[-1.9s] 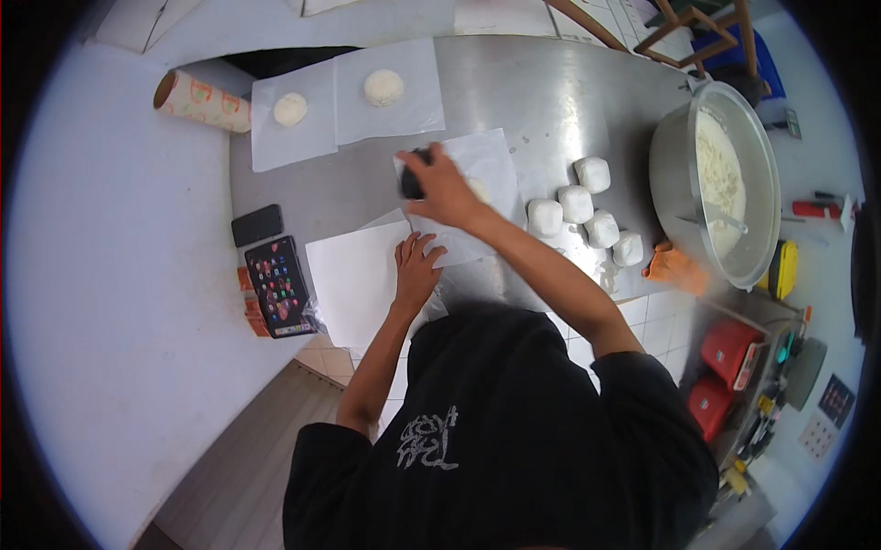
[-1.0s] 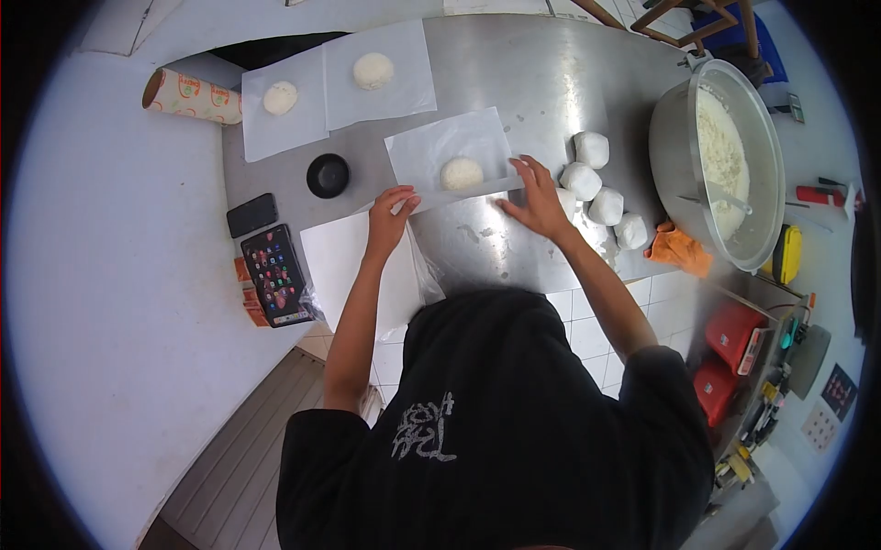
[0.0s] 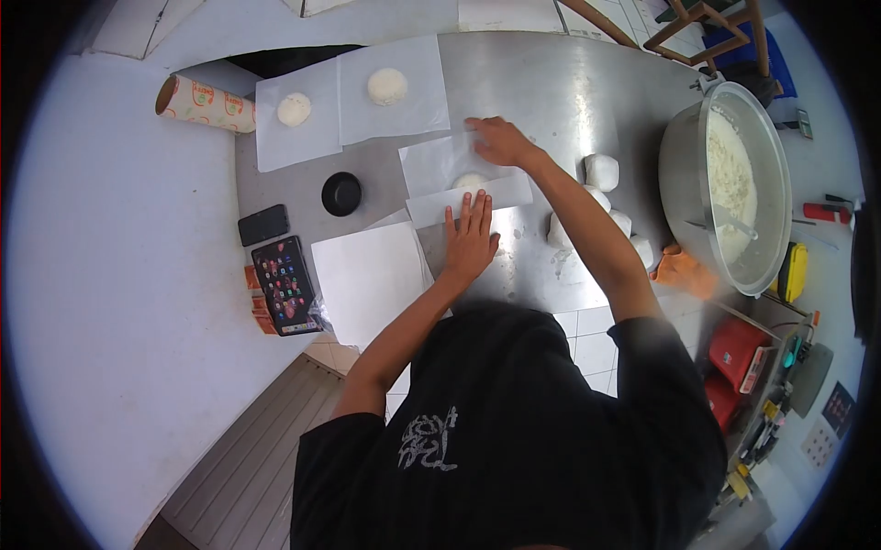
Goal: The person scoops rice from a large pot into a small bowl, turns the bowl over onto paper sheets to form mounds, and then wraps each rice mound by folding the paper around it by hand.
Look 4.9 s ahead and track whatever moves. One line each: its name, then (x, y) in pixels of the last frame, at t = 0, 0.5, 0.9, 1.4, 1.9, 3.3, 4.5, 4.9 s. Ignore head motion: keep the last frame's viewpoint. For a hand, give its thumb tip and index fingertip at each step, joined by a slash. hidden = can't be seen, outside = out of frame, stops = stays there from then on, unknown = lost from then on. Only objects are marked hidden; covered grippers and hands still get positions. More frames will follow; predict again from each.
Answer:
rice mound in white paper: (471, 186) (470, 184) (463, 193) (473, 195) (471, 199) (492, 225) (550, 172) (550, 172)
rice mound in white paper: (387, 87) (387, 87) (387, 87) (387, 87) (387, 87) (387, 87) (387, 85) (401, 107)
left hand: (497, 233)/(487, 194) (496, 233)/(488, 196) (496, 235)/(488, 204) (407, 188)/(394, 189) (447, 208)/(443, 193) (472, 213)/(464, 212) (425, 202)/(412, 182) (377, 165)/(386, 144)
right hand: (476, 132)/(472, 115) (493, 153)/(475, 129) (476, 190)/(476, 186) (482, 219)/(472, 199) (496, 191)/(488, 172) (505, 229)/(499, 217) (403, 133)/(400, 119) (437, 142)/(436, 138)

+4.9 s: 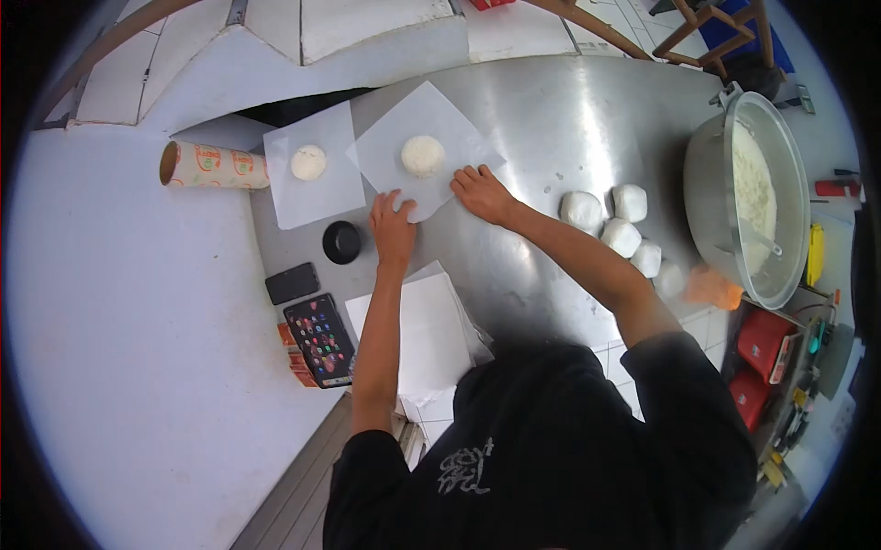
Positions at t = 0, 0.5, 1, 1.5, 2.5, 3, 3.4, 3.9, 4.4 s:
rice mound in white paper: (423, 155) (514, 276) (516, 266) (516, 259) (515, 259) (514, 267) (524, 272) stops
left hand: (405, 218)/(411, 197) (483, 322)/(485, 313) (472, 256)/(462, 255) (531, 305)/(528, 276) (530, 304)/(528, 273) (530, 303)/(528, 274) (516, 317)/(515, 295) (530, 302)/(528, 269) (519, 287)/(520, 264)
right hand: (464, 190)/(463, 186) (539, 322)/(535, 306) (560, 247)/(563, 247) (558, 232)/(556, 220) (520, 224)/(512, 188) (516, 266)/(519, 263) (518, 289)/(517, 278) (575, 250)/(591, 236) (544, 254)/(545, 238)

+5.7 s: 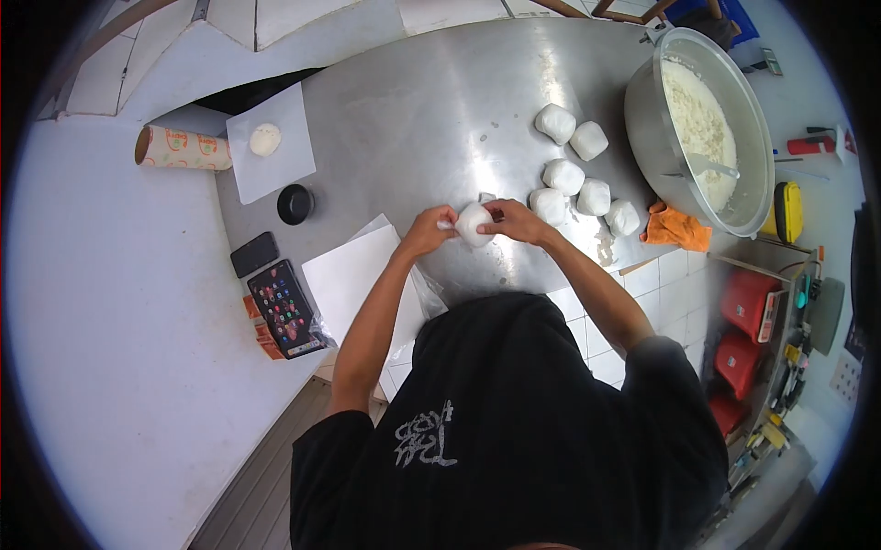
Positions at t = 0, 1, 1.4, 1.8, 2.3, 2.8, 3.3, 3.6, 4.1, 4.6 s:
rice mound in white paper: (474, 224) (483, 208) (517, 156) (521, 164) (527, 173) stops
rice mound in white paper: (264, 139) (264, 139) (264, 139) (264, 139) (284, 142) (413, 160) (430, 170) (427, 161) stops
left hand: (455, 235)/(456, 221) (479, 179)/(480, 192) (511, 158)/(487, 157) (375, 160)/(351, 157) (300, 186)/(279, 179) (421, 228)/(407, 208) (400, 203)/(396, 200) (388, 165)/(382, 163) (448, 198)/(440, 168) unknown
right hand: (481, 226)/(481, 213) (478, 211)/(486, 192) (515, 166)/(511, 135) (316, 155)/(309, 149) (333, 138)/(332, 136) (467, 192)/(466, 187) (472, 201)/(468, 186) (467, 148)/(475, 143) (471, 146)/(478, 151) (430, 115)/(428, 103)

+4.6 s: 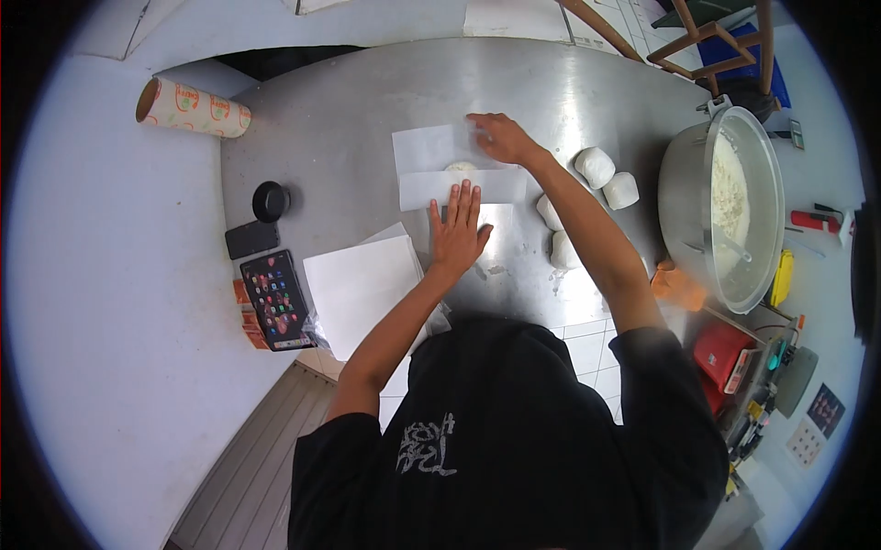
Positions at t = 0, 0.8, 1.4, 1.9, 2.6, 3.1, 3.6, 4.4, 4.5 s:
rice mound in white paper: (460, 172) (460, 172) (463, 184) (464, 184) (465, 194) (466, 192) (488, 241) (494, 227) (485, 216)
right hand: (476, 131)/(475, 116) (499, 140)/(484, 121) (473, 191)/(473, 187) (476, 213)/(467, 194) (491, 206)/(490, 189) (488, 168)/(485, 165) (496, 252)/(491, 233) (493, 237)/(512, 214) (484, 228)/(508, 196)

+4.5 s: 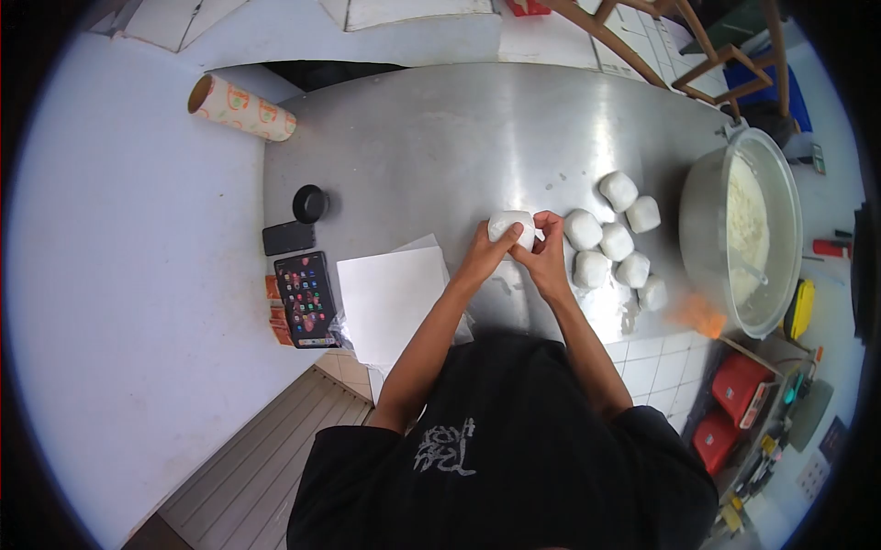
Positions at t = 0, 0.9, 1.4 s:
rice mound in white paper: (618, 191) (605, 177) (346, 97)
rice mound in white paper: (512, 230) (315, 109) (312, 115)
left hand: (514, 217)/(509, 215) (336, 108)/(319, 91) (311, 99)/(310, 93)
right hand: (510, 240)/(534, 212) (601, 192)/(606, 158) (339, 105)/(364, 79)

